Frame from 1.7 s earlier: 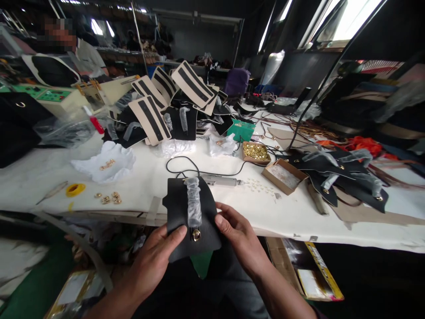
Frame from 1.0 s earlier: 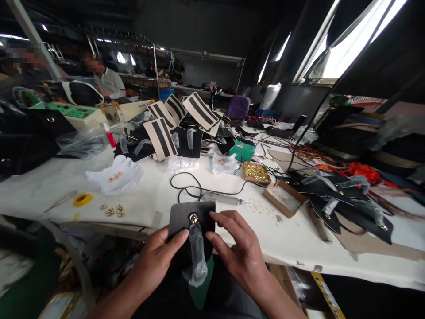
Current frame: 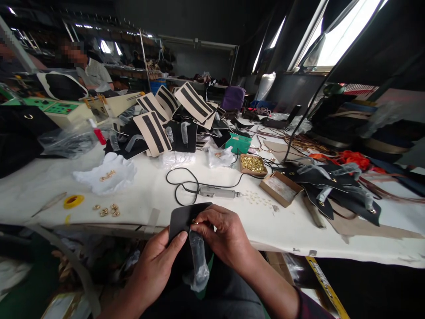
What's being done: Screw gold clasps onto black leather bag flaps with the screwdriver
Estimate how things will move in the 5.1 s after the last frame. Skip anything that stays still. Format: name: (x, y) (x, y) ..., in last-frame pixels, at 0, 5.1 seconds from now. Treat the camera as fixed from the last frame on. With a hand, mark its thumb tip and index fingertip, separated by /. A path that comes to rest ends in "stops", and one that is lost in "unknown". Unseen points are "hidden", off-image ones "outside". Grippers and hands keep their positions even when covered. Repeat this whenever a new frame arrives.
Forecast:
right hand: (192, 225)/(195, 227) (116, 202)/(122, 208)

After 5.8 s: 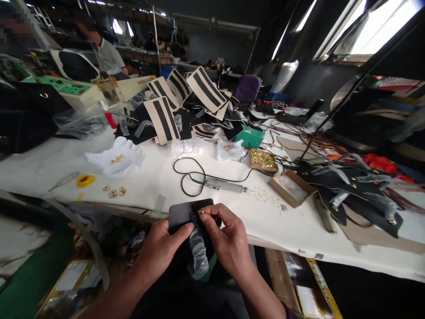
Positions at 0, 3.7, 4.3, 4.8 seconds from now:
black leather bag flap with beige striped back: (191, 230) hidden (191, 215) (186, 244)

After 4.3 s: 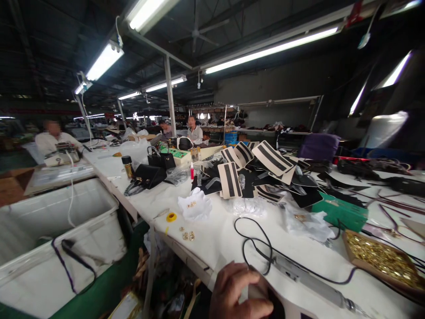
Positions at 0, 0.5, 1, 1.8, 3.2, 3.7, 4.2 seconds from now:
black leather bag flap with beige striped back: (266, 300) outside outside outside (272, 299) (269, 293) (270, 297)
left hand: (269, 318)/(269, 305) (252, 303)/(264, 299) (252, 308)/(262, 307) (250, 313)/(259, 311) outside/(270, 301) outside/(266, 298) outside/(269, 299)

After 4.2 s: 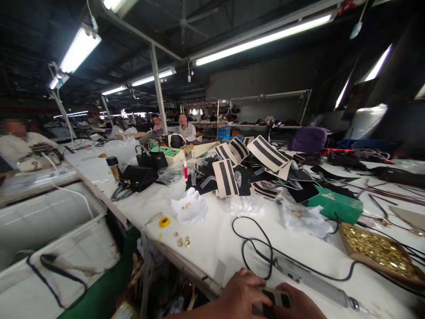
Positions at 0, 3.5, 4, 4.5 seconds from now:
black leather bag flap with beige striped back: (274, 304) (274, 296) (274, 304) outside
left hand: outside/(272, 305) (270, 316)/(268, 303) outside/(270, 305) outside/(273, 306)

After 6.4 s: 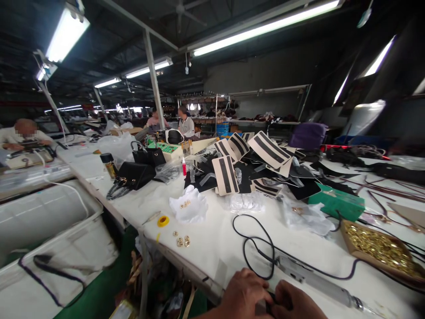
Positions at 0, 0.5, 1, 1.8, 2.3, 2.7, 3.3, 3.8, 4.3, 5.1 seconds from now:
black leather bag flap with beige striped back: (264, 309) (265, 310) (265, 314) outside outside outside outside outside outside outside
silver corded electric screwdriver: (315, 283) (315, 283) (315, 283) (312, 275) (325, 276) (306, 277) (296, 279) (295, 277) (289, 252) (299, 275)
left hand: outside/(273, 305) outside/(273, 305) outside/(273, 308) (270, 318)/(275, 308) outside/(276, 308) outside/(278, 309) (274, 318)/(278, 305) (273, 318)/(278, 305) (271, 318)/(274, 308) outside/(262, 281)
right hand: (277, 310)/(282, 306) (276, 310)/(279, 312) (273, 307)/(276, 312) (312, 280)/(307, 264) (289, 271)/(295, 283) (275, 272)/(283, 290) (268, 282)/(278, 290) (265, 284)/(278, 291) (285, 258)/(288, 244) outside

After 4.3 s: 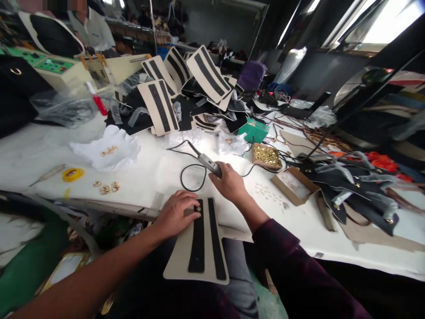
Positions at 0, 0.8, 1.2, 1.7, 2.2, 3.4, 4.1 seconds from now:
black leather bag flap with beige striped back: (199, 241) (211, 255) (220, 260) (187, 257) (185, 251) hidden hidden
silver corded electric screwdriver: (214, 168) (220, 182) stops
left hand: (197, 212)/(199, 206) (198, 213)/(192, 193) (186, 222)/(174, 194) (209, 227)/(206, 219) (192, 217)/(187, 193) unknown
right hand: (211, 174)/(215, 164) (237, 315)/(234, 245) (250, 262)/(238, 229) (227, 219)/(223, 204) (212, 213)/(207, 199) (120, 190)/(120, 183) (119, 190)/(120, 188)

